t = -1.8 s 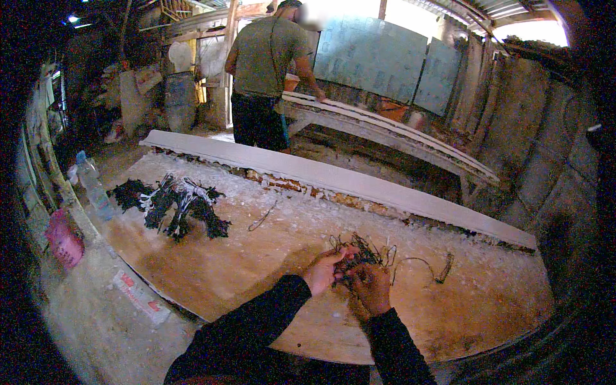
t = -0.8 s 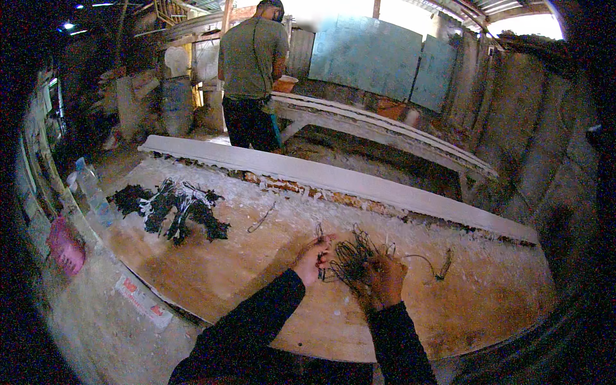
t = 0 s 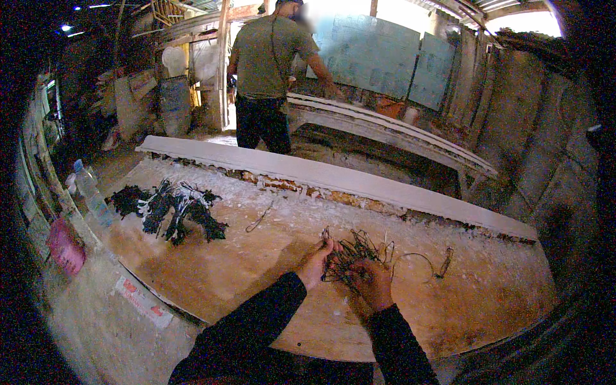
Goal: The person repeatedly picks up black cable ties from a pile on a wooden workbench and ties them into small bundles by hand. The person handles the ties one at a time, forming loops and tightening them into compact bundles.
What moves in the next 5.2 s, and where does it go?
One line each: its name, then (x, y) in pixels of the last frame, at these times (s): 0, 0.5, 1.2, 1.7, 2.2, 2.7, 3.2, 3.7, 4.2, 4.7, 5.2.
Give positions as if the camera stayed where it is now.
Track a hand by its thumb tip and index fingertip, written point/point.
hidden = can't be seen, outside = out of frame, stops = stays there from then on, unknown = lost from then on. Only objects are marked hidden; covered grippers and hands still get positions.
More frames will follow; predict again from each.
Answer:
neat bundle of black ties: (326, 253) (319, 249) (330, 259) (301, 239) (315, 246) (343, 265) (313, 243) (328, 251) (319, 246) (314, 243) (347, 264)
left hand: (331, 242)/(336, 248) (320, 236)/(325, 242) (333, 244)/(338, 255) (301, 225)/(308, 232) (319, 233)/(327, 239) (356, 265)/(359, 261) (316, 232)/(321, 236) (338, 247)/(343, 248) (321, 234)/(328, 242) (319, 231)/(325, 241) (359, 274)/(354, 271)
right hand: (354, 275)/(355, 269) (359, 263)/(360, 262) (341, 278)/(341, 273) (352, 278)/(357, 270) (354, 273)/(356, 271) (359, 267)/(360, 267) (362, 273)/(365, 263) (359, 270)/(361, 265) (363, 263)/(365, 256) (358, 276)/(364, 266) (362, 267)/(363, 264)

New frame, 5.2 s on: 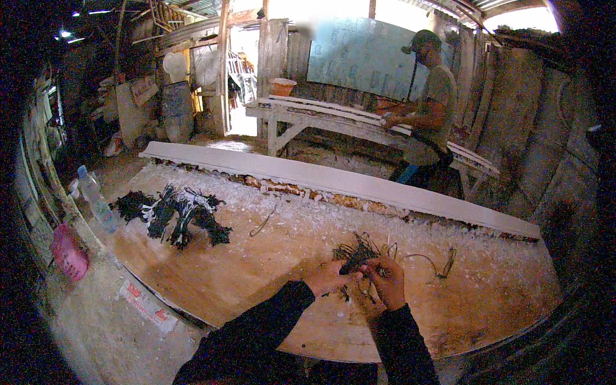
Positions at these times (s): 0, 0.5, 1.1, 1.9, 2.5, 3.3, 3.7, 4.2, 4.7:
neat bundle of black ties: (350, 266) (353, 271) (356, 270) (331, 253) (329, 252) (326, 251) (311, 244) (314, 246) (331, 252)
left hand: (363, 276)/(358, 273) (363, 282)/(362, 278) (363, 277)/(363, 284) (336, 247)/(342, 256) (338, 247)/(346, 253) (328, 239)/(335, 251) (312, 230)/(320, 241) (323, 239)/(330, 242) (345, 253)/(345, 254)
right hand: (366, 268)/(366, 266) (362, 268)/(366, 268) (370, 263)/(371, 266) (371, 268)/(375, 262) (369, 264)/(372, 263) (356, 275)/(355, 272) (343, 297)/(342, 290) (354, 294)/(348, 291) (370, 266)/(371, 259)

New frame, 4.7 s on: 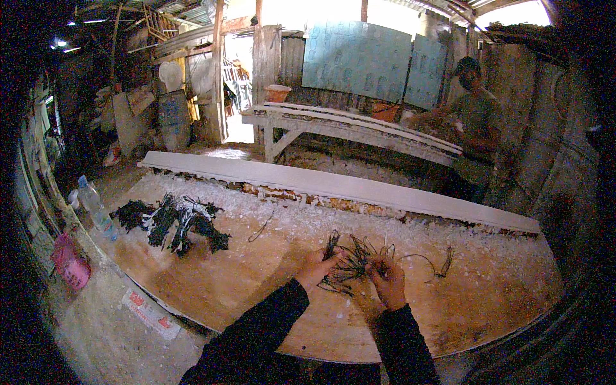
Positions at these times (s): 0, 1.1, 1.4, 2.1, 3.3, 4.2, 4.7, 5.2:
neat bundle of black ties: (328, 255) (317, 252) (299, 242) (330, 261) (315, 250) (335, 259) (328, 258) (302, 245)
left hand: (342, 255)/(342, 256) (320, 238)/(326, 244) (302, 230)/(309, 235) (334, 248)/(340, 260) (314, 238)/(320, 247) (341, 256)/(345, 257) (331, 249)/(338, 254) (298, 232)/(303, 239)
right hand: (367, 267)/(368, 260) (342, 289)/(344, 281) (353, 279)/(355, 279) (343, 281)/(346, 279) (359, 271)/(360, 270) (348, 276)/(346, 269) (342, 283)/(342, 274) (344, 293)/(343, 288)

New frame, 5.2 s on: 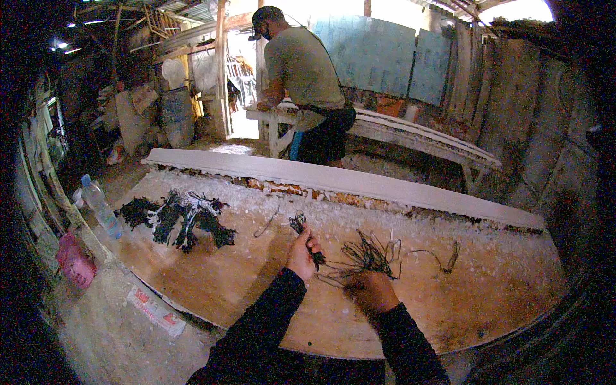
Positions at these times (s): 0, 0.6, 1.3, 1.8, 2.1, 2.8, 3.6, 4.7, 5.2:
neat bundle of black ties: (308, 241) (329, 251) (344, 258) (310, 243) (313, 244) (325, 250) (343, 257) stops
left hand: (304, 227)/(309, 234) (330, 238)/(333, 245) (348, 251)/(355, 256) (309, 231)/(315, 238) (311, 232)/(318, 239) (328, 240)/(332, 246) (351, 256)/(350, 256) (361, 265)/(358, 257) (354, 255)/(354, 252)
right hand: (351, 289)/(350, 283) (368, 268)/(369, 262) (351, 276)/(352, 265) (364, 268)/(368, 256) (361, 269)/(366, 248) (370, 264)/(373, 257) (373, 260)/(376, 260) (357, 274)/(360, 272) (349, 278)/(349, 276)

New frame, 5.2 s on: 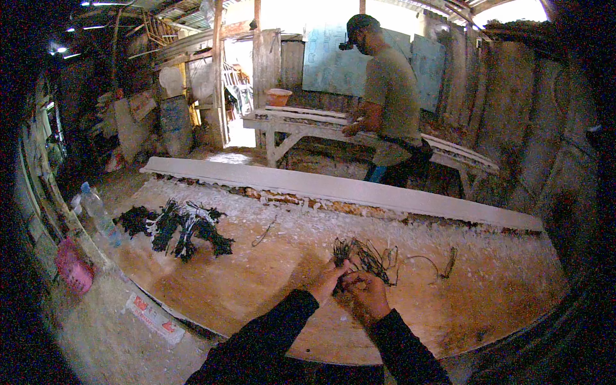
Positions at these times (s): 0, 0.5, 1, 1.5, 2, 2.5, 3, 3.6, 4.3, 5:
neat bundle of black ties: (341, 265) (328, 258) (328, 258) (334, 262) (341, 270) (344, 271) (340, 269) (332, 263) (337, 265) (325, 257)
loose tangle of black ties: (374, 261) (369, 264) (365, 264) (363, 269) (365, 266) (365, 271) (364, 273) (359, 272) (360, 270) (357, 275)
left hand: (351, 263)/(350, 260) (333, 251)/(338, 251) (334, 253)/(341, 249) (342, 258)/(342, 264) (353, 271)/(355, 267) (352, 267)/(356, 270) (348, 261)/(350, 264) (339, 257)/(341, 262) (343, 261)/(348, 254) (329, 249)/(335, 250)
right hand: (346, 286)/(345, 283) (387, 265)/(392, 257) (379, 272)/(383, 269) (375, 270)/(376, 267) (353, 283)/(358, 274) (356, 277)/(360, 269) (358, 277)/(360, 274) (365, 271)/(371, 269) (363, 271)/(369, 263) (359, 278)/(356, 273)

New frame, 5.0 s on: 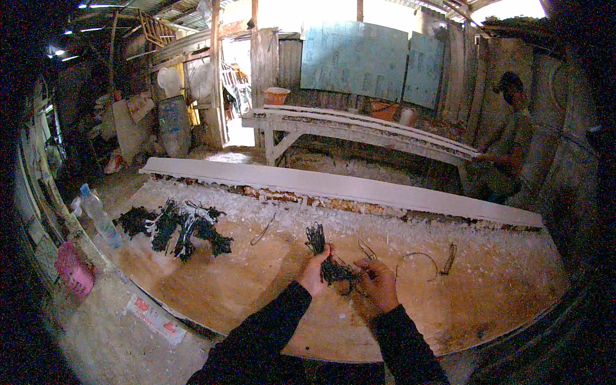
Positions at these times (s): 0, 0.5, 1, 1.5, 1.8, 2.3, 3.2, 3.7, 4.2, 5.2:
neat bundle of black ties: (323, 255) (315, 251) (315, 253) (336, 264) (335, 265) (329, 263) (322, 258) (329, 257) (327, 257) (303, 246)
loose tangle of black ties: (356, 272) (354, 266) (353, 273) (363, 259) (364, 259) (364, 259) (357, 276) (361, 270) (361, 271) (343, 263)
left hand: (327, 247)/(334, 248) (317, 241)/(325, 240) (320, 242)/(326, 245) (346, 258)/(351, 259) (348, 264)/(350, 263) (338, 258)/(344, 257) (328, 249)/(332, 255) (341, 256)/(340, 255) (331, 253)/(337, 252) (307, 236)/(311, 237)
right hand: (357, 276)/(354, 270) (343, 292)/(340, 290) (368, 270)/(369, 265) (353, 282)/(347, 275) (350, 285)/(346, 280) (347, 284)/(345, 283) (370, 270)/(375, 253) (344, 285)/(340, 273) (344, 288)/(341, 276) (358, 281)/(359, 274)

